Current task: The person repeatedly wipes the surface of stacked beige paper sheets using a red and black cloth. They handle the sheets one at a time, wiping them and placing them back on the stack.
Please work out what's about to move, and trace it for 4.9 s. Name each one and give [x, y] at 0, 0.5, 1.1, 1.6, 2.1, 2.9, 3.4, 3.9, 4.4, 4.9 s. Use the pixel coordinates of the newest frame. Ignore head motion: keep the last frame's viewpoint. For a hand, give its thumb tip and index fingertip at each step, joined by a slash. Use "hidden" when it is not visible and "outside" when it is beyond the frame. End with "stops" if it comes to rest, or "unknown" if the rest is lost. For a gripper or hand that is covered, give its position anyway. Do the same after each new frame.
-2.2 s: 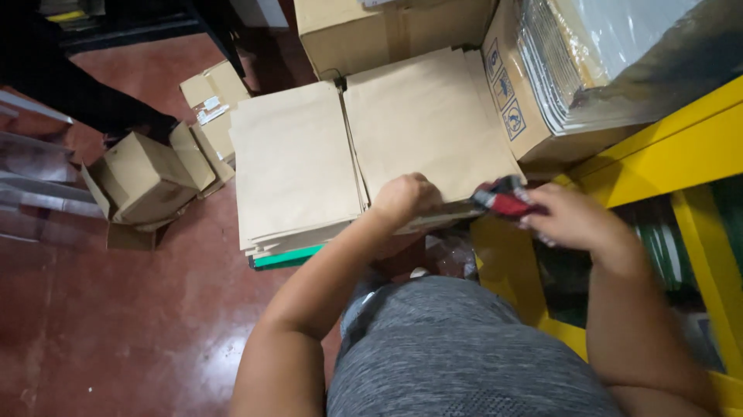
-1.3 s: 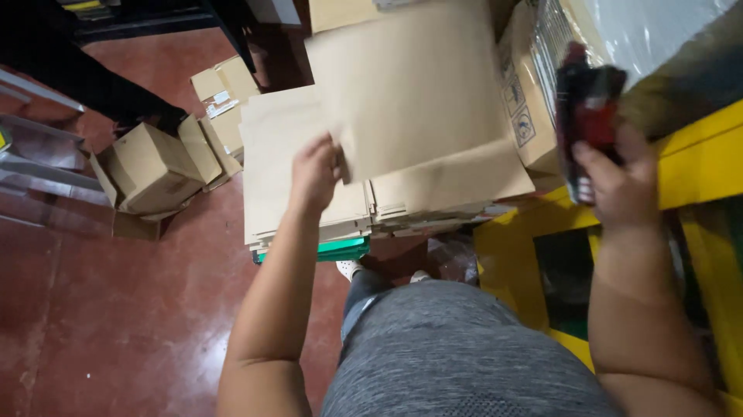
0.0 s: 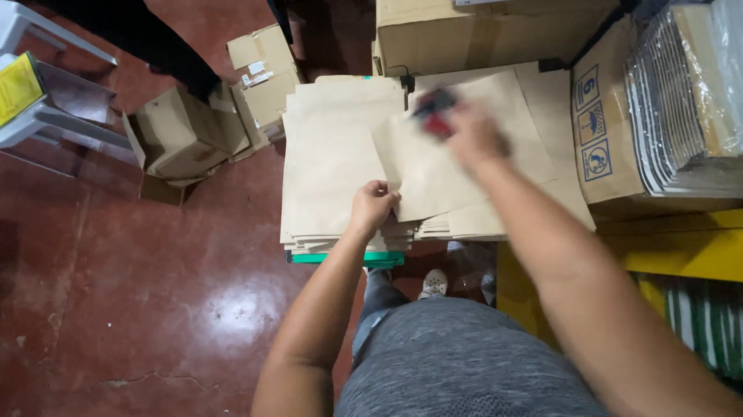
red and black cloth: [439, 114] [557, 115] [593, 138] [511, 126] [467, 83] [507, 147] [541, 259] [671, 204] [498, 136] [506, 86]
beige paper sheet: [462, 146] [389, 54] [347, 153] stops
beige paper sheet: hidden [491, 149] [491, 149] [491, 149] [491, 149] [491, 149] [491, 149] [517, 102] [457, 155] [459, 157]
left hand: [400, 195]/[395, 189] [291, 137]/[300, 126] [348, 229]/[362, 207] [494, 236]/[495, 221] [487, 242]/[487, 227] [468, 228]/[465, 225] [479, 252]/[482, 232] [447, 150]/[453, 153] [408, 190]/[395, 178] [411, 196]/[408, 184]
right hand: [431, 118]/[438, 119] [550, 128]/[556, 119] [581, 152]/[591, 143] [518, 152]/[522, 133] [460, 88]/[475, 90] [521, 174]/[518, 148] [563, 282]/[558, 269] [665, 237]/[674, 207] [492, 172]/[502, 162] [507, 113]/[520, 92]

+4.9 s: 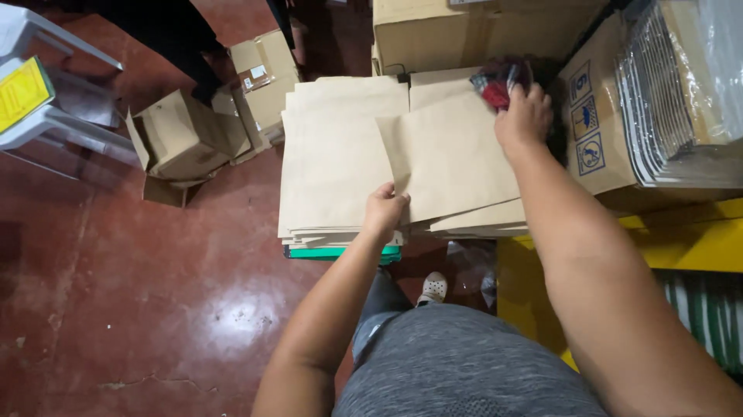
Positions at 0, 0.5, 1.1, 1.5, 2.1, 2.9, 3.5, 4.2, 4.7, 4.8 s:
red and black cloth: [499, 86] [465, 106] [532, 120] [528, 125] [489, 77] [448, 181] [527, 238] [563, 116] [400, 134] [449, 96]
beige paper sheet: [455, 156] [458, 148] [357, 111] [340, 155] stops
beige paper sheet: hidden hidden [481, 144] [481, 144] [481, 144] [481, 144] [500, 139] [458, 153] [458, 154] [451, 157]
left hand: [407, 194]/[405, 183] [407, 191]/[403, 179] [316, 195]/[341, 182] [353, 217]/[379, 193] [461, 227]/[466, 216] [473, 231]/[455, 210] [470, 221]/[469, 215] [373, 173]/[374, 171] [389, 196]/[385, 190] [389, 196]/[385, 189]
right hand: [501, 113]/[513, 92] [480, 105]/[478, 111] [527, 142]/[534, 125] [523, 152]/[535, 133] [491, 91]/[494, 82] [468, 207]/[463, 184] [554, 263]/[544, 244] [559, 142]/[567, 120] [408, 134]/[409, 128] [455, 92]/[468, 91]

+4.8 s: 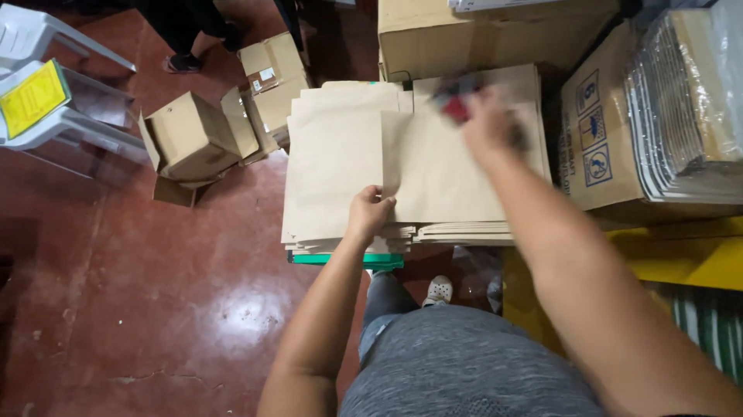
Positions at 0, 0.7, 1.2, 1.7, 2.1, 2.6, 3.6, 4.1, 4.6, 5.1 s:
red and black cloth: [457, 101] [505, 119] [538, 122] [538, 121] [522, 68] [445, 76] [524, 230] [700, 174] [408, 182] [456, 89]
beige paper sheet: [459, 162] [457, 165] [354, 96] [341, 159] stops
beige paper sheet: hidden hidden [477, 144] [477, 144] [477, 144] [477, 144] [477, 144] [480, 124] [453, 137] [442, 157]
left hand: [394, 199]/[391, 193] [392, 196]/[389, 190] [286, 176]/[304, 176] [399, 220]/[405, 198] [468, 232]/[467, 208] [470, 232]/[469, 208] [478, 248]/[475, 234] [434, 170]/[439, 173] [393, 192]/[382, 186] [398, 203]/[390, 193]
right hand: [465, 97]/[477, 96] [515, 147]/[520, 124] [538, 139]/[545, 127] [529, 141]/[543, 123] [508, 98]/[530, 75] [461, 97]/[458, 80] [544, 251]/[540, 239] [680, 201]/[701, 170] [422, 205]/[415, 181] [468, 109]/[468, 92]

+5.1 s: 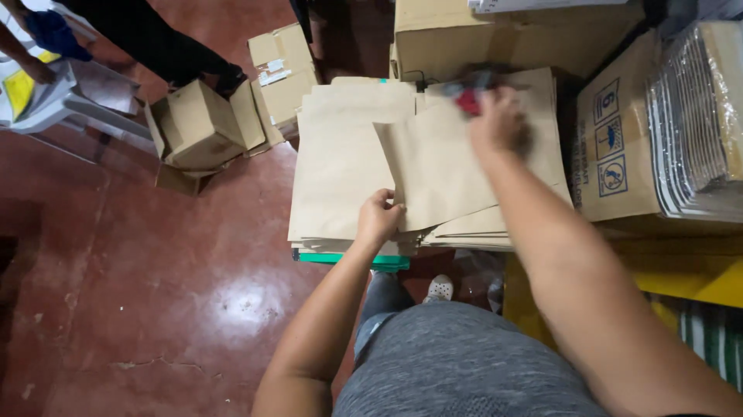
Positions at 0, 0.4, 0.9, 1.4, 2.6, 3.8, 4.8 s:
red and black cloth: [470, 94] [455, 99] [443, 217] [541, 169] [459, 84] [515, 244] [502, 148]
beige paper sheet: [453, 162] [446, 160] [463, 149] [374, 114] [342, 172] stops
beige paper sheet: hidden hidden hidden [486, 153] [486, 153] [486, 153] [450, 162]
left hand: [406, 207]/[399, 197] [403, 205]/[394, 199] [407, 199]/[400, 192] [294, 180]/[311, 180] [480, 240]/[475, 220] [484, 253]/[481, 213] [391, 198]/[386, 188]
right hand: [482, 115]/[482, 98] [471, 125]/[461, 105] [465, 237]/[455, 212] [537, 190]/[544, 167] [474, 106]/[471, 94] [538, 267]/[527, 248] [508, 174]/[508, 156]

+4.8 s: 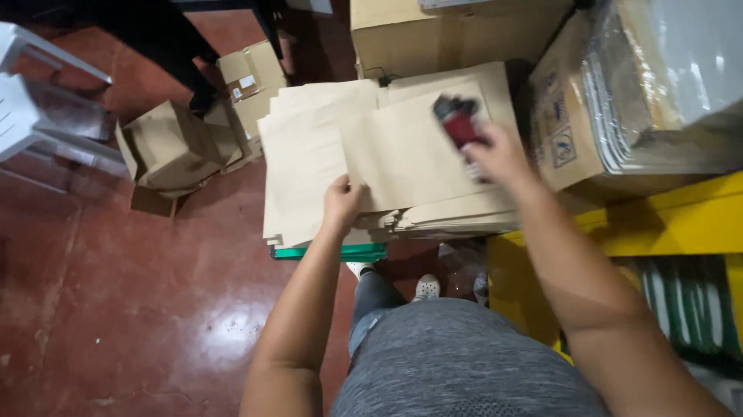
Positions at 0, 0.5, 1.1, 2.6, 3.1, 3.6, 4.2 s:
red and black cloth: [461, 125] [435, 74] [457, 93] [495, 147] [499, 74] [413, 72] [470, 125]
beige paper sheet: [418, 148] [425, 148] [426, 150] [322, 155] stops
left hand: [365, 186]/[359, 178] [372, 191]/[374, 183] [374, 190]/[375, 186] [379, 226]/[387, 207] [440, 229]/[446, 206] [448, 227]/[449, 204] [445, 221]/[443, 211]
right hand: [469, 148]/[467, 132] [439, 99]/[442, 83] [468, 121]/[471, 100] [497, 175]/[508, 155] [501, 99]/[508, 81] [432, 77]/[429, 72] [483, 151]/[484, 128]

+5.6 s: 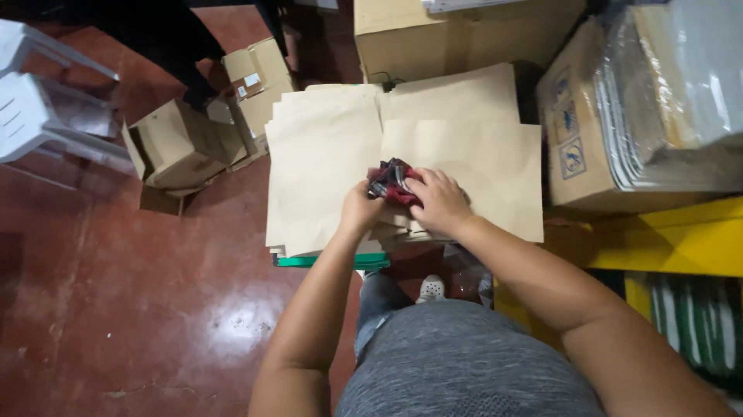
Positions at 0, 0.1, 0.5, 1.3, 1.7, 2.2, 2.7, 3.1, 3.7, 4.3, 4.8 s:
red and black cloth: [395, 183] [402, 166] [398, 138] [449, 219] [507, 165] [491, 144] [492, 70] [410, 75] [499, 164] [699, 124] [393, 190]
beige paper sheet: [464, 180] [463, 175] [466, 178] [446, 151] [349, 95] [329, 170] stops
beige paper sheet: hidden hidden hidden hidden [455, 144] [455, 144] [455, 144] [455, 144] [455, 144] [481, 102] [464, 184]
left hand: [385, 197]/[379, 187] [389, 199]/[383, 192] [391, 198]/[384, 194] [367, 172]/[365, 170] [296, 173]/[305, 168] [404, 218]/[414, 209] [445, 225]/[451, 209] [456, 228]/[454, 203] [446, 221]/[455, 214] [390, 142]/[399, 143] [387, 200]/[381, 195]
right hand: [412, 208]/[404, 183] [426, 183]/[415, 165] [403, 139]/[409, 141] [474, 240]/[462, 216] [518, 191]/[517, 162] [488, 177]/[500, 154] [489, 95]/[505, 76] [431, 95]/[425, 75] [512, 191]/[514, 168] [663, 162]/[688, 138] [402, 217]/[401, 191]

